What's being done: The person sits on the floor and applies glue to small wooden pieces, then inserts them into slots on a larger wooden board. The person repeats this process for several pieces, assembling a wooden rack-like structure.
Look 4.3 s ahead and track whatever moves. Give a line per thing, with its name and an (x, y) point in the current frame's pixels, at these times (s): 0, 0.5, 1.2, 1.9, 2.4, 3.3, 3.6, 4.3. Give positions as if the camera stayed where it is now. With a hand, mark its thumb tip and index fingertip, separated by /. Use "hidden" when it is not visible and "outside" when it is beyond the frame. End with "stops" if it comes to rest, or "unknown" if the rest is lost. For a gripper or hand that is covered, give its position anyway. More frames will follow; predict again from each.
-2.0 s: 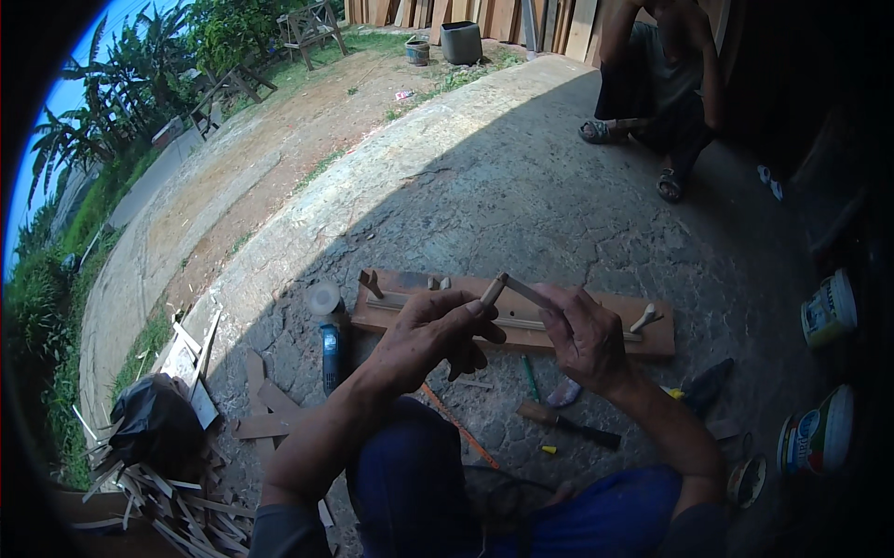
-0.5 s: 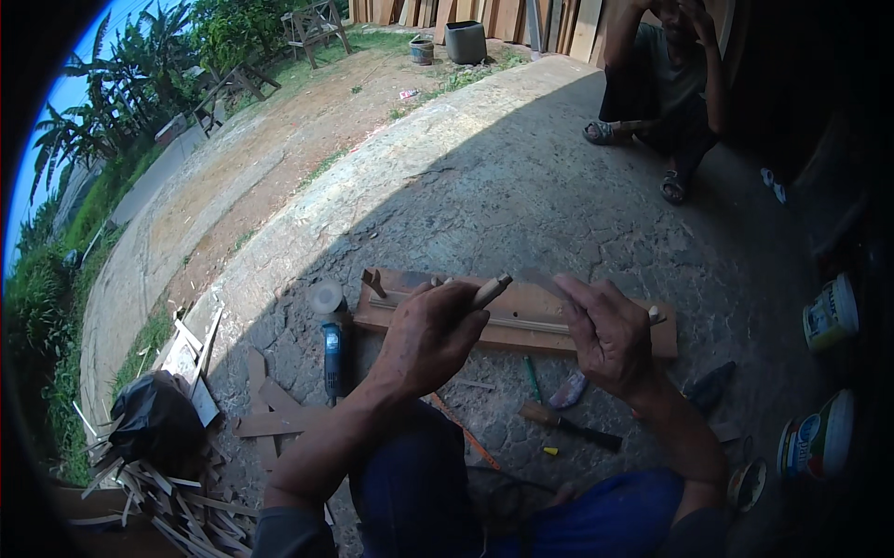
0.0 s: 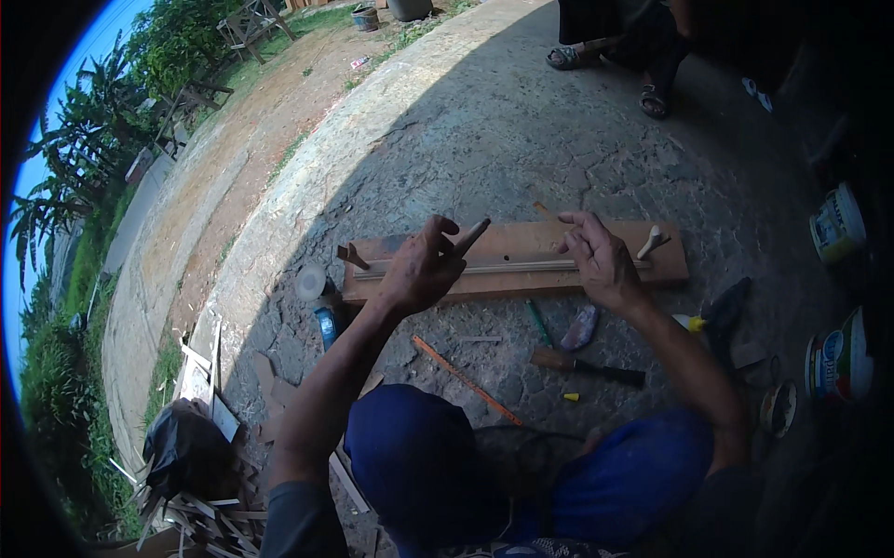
carved wooden hook peg: (468, 240) (499, 229) (511, 238) (511, 240) (511, 239) (512, 242) (511, 241) hidden
thin flat wooden stick: (550, 220) (544, 206) (537, 224) (541, 225) (541, 225) (530, 320) (511, 340) (515, 341)
left hand: (459, 258)/(454, 229) (503, 226)/(492, 212) (512, 239)/(512, 227) (512, 241)/(510, 232) (512, 242)/(510, 231) (510, 248)/(514, 234) (508, 253)/(512, 241) (503, 280)/(502, 255)
right hand: (574, 231)/(568, 215) (552, 233)/(539, 224) (540, 249)/(531, 241) (537, 257)/(532, 243) (536, 258)/(532, 241) (548, 335)/(536, 329) (532, 329)/(524, 325) (490, 240)/(500, 238)

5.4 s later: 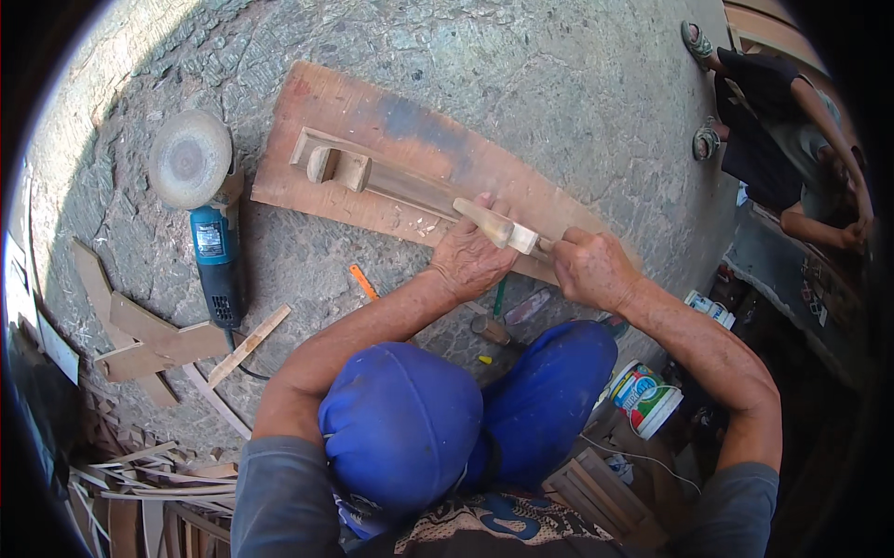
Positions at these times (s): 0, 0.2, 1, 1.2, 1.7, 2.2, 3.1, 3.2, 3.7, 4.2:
carved wooden hook peg: (545, 246) (546, 246) (545, 244) (556, 251) (586, 268) (576, 261) (578, 266) (577, 265) (584, 271) (584, 271)
left hand: (511, 251)/(517, 225) (513, 255)/(519, 226) (515, 244)/(516, 212) (508, 239)/(513, 203) (504, 231)/(508, 199) (500, 224)/(507, 192) (499, 222)/(503, 189) (502, 223)/(506, 190) (501, 222)/(501, 188) (499, 267)/(524, 246)
right hand: (560, 265)/(562, 258) (562, 272)/(562, 261) (549, 260)/(562, 248) (547, 261)/(559, 200) (565, 263)/(575, 227) (561, 242)/(563, 220) (568, 241)/(567, 224) (567, 241)/(568, 220) (595, 253)/(616, 202) (598, 287)/(614, 247)

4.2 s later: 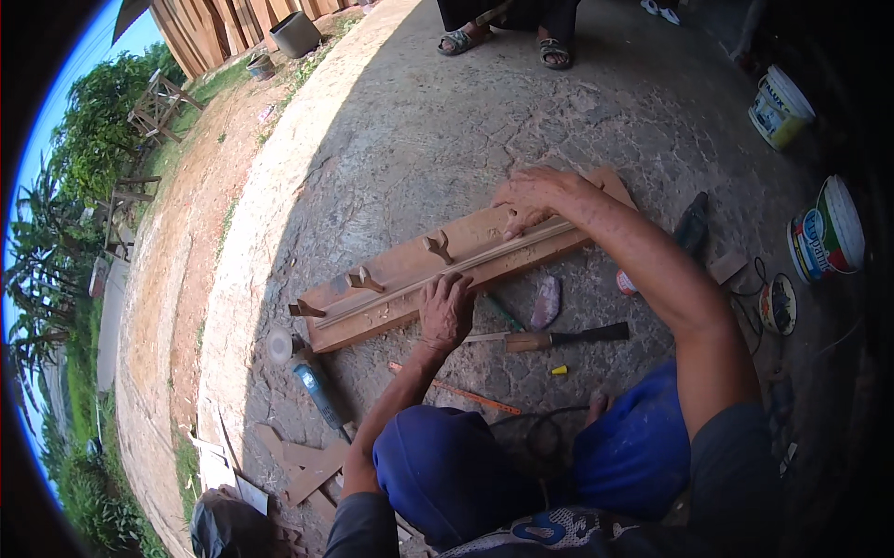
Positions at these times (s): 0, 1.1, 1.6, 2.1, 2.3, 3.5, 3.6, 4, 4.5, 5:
carved wooden hook peg: (517, 223) (535, 226) (534, 270) (538, 254) (540, 249) (522, 257) (523, 251) (526, 259) stops
white glue bottle with yellow nozzle: (626, 282) (626, 282) (626, 282) (629, 263) (638, 253) (614, 251) (613, 251) (609, 249) stops
left hand: (473, 299)/(464, 273) (533, 270)/(527, 241) (539, 276)/(545, 273) (542, 272)/(537, 259) (540, 267)/(525, 262) (515, 282)/(503, 263) (515, 280)/(503, 262) (519, 282)/(507, 268) (520, 280)/(506, 271) (514, 272)/(508, 268)
right hand: (514, 235)/(498, 205) (542, 242)/(544, 222) (631, 323)/(655, 304) (611, 283)/(635, 249) (624, 284)/(646, 230) (648, 272)/(613, 215) (652, 271)/(614, 216) (657, 260)/(606, 220) (655, 250)/(605, 221) (654, 251)/(603, 222)

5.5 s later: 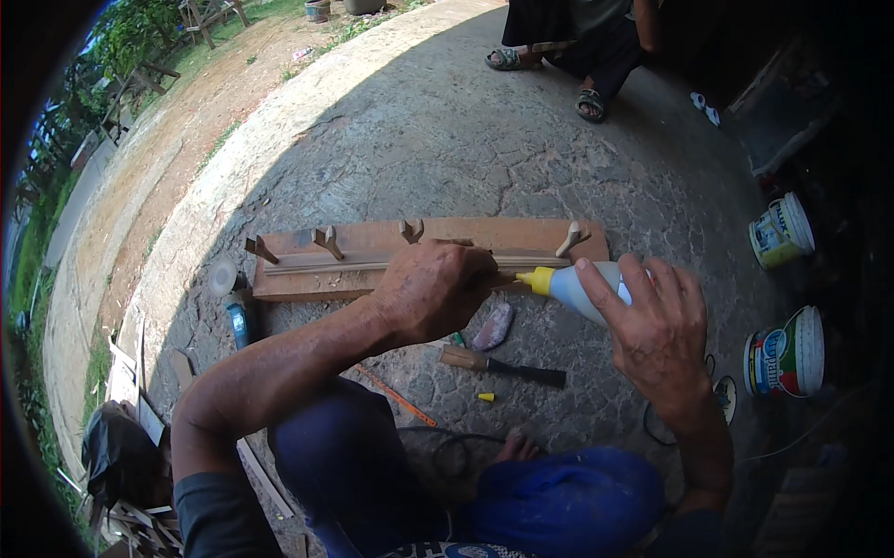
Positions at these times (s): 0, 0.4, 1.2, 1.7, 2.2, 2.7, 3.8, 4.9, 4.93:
carved wooden hook peg: (501, 279) (499, 283) (501, 284) (505, 276) (504, 278) (505, 278) (504, 270) (453, 228) (446, 227)
thin flat wooden stick: (432, 343) (432, 343) (432, 343) (432, 343) (432, 343) (432, 343) (432, 343) (407, 332) (402, 333)
white glue bottle with yellow nozzle: (584, 287) (581, 288) (585, 289) (590, 284) (590, 289) (593, 287) (596, 300) (578, 326) (578, 326)
left hand: (492, 288)/(489, 279) (484, 294)/(487, 282) (486, 295)/(484, 281) (486, 287)/(487, 273) (487, 287)/(494, 275) (486, 291)/(501, 271) (485, 277)/(490, 265) (444, 250)/(440, 233) (439, 250)/(435, 235)
right hand: (623, 310)/(588, 266) (619, 305)/(581, 270) (624, 306)/(589, 267) (627, 304)/(596, 261) (632, 311)/(595, 265) (629, 307)/(601, 265) (589, 331)/(609, 267) (424, 338)/(427, 330) (423, 339)/(425, 331)

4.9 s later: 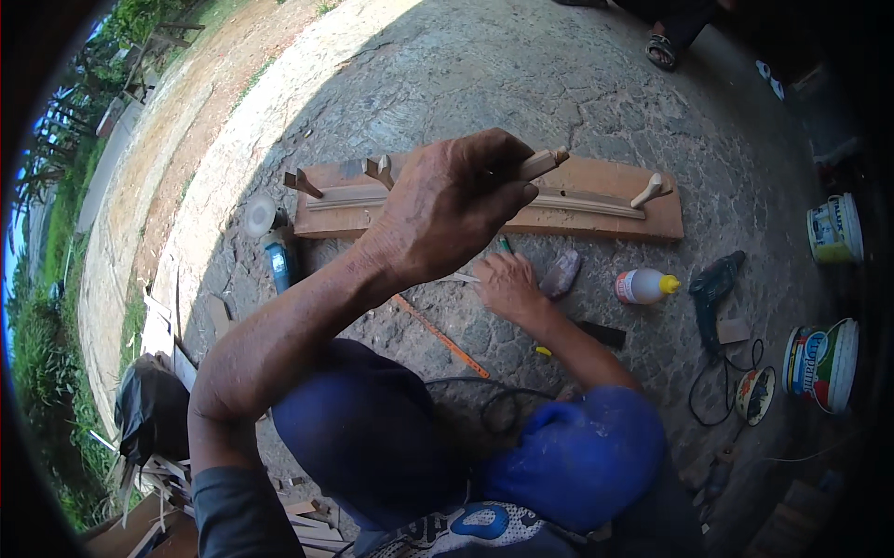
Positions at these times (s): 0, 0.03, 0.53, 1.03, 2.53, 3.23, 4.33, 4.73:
carved wooden hook peg: (536, 166) (529, 164) (488, 167) (513, 187) (504, 222) (540, 221) stops
thin flat wooden stick: (465, 278) (460, 278) (480, 259) (581, 217) (507, 195) (570, 217) stops
left hand: (526, 191)/(520, 170) (521, 191)/(513, 172) (485, 189)/(478, 176) (524, 204)/(517, 197) (524, 222)/(516, 221) (551, 231)/(534, 230) (551, 219)/(537, 234) (554, 232)/(533, 234)
right hand: (481, 283)/(484, 274) (478, 283)/(481, 275) (491, 268)/(493, 267) (586, 237)/(584, 224) (562, 244)/(585, 213) (590, 248)/(605, 224) stops

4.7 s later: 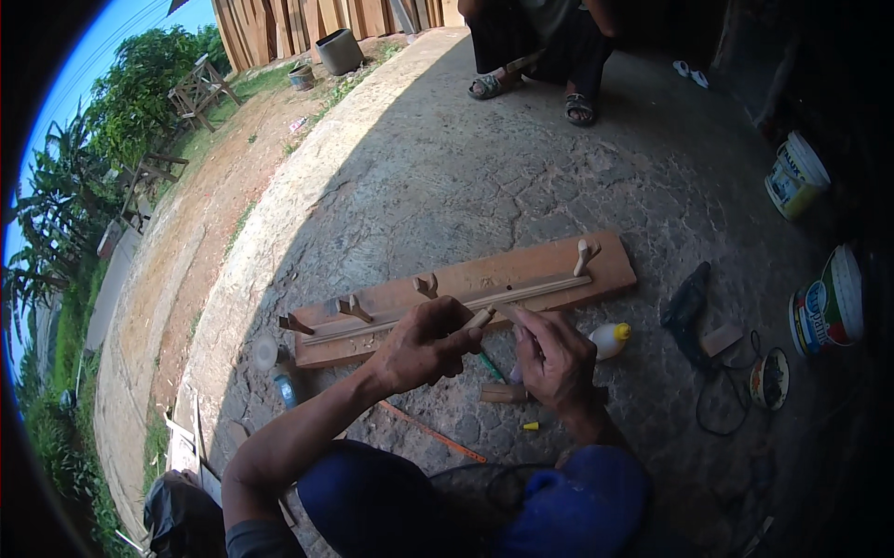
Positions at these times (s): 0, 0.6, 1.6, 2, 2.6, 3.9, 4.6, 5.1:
thin flat wooden stick: (507, 312) (503, 315) (514, 309) (506, 310) (509, 312) (514, 313) (502, 319) (532, 309)
left hand: (481, 329)/(471, 333) (472, 317)/(476, 332) (482, 322)/(478, 341) (460, 314)/(476, 338) (463, 310)/(483, 334) (485, 339)/(470, 333) (475, 339)/(455, 321) (476, 329)/(461, 323)
right hand: (527, 329)/(527, 307) (522, 333)/(521, 312) (525, 331)/(526, 308) (524, 330)/(525, 307) (523, 332)/(526, 309) (523, 332)/(522, 309) (521, 337)/(516, 314) (542, 319)/(540, 313)

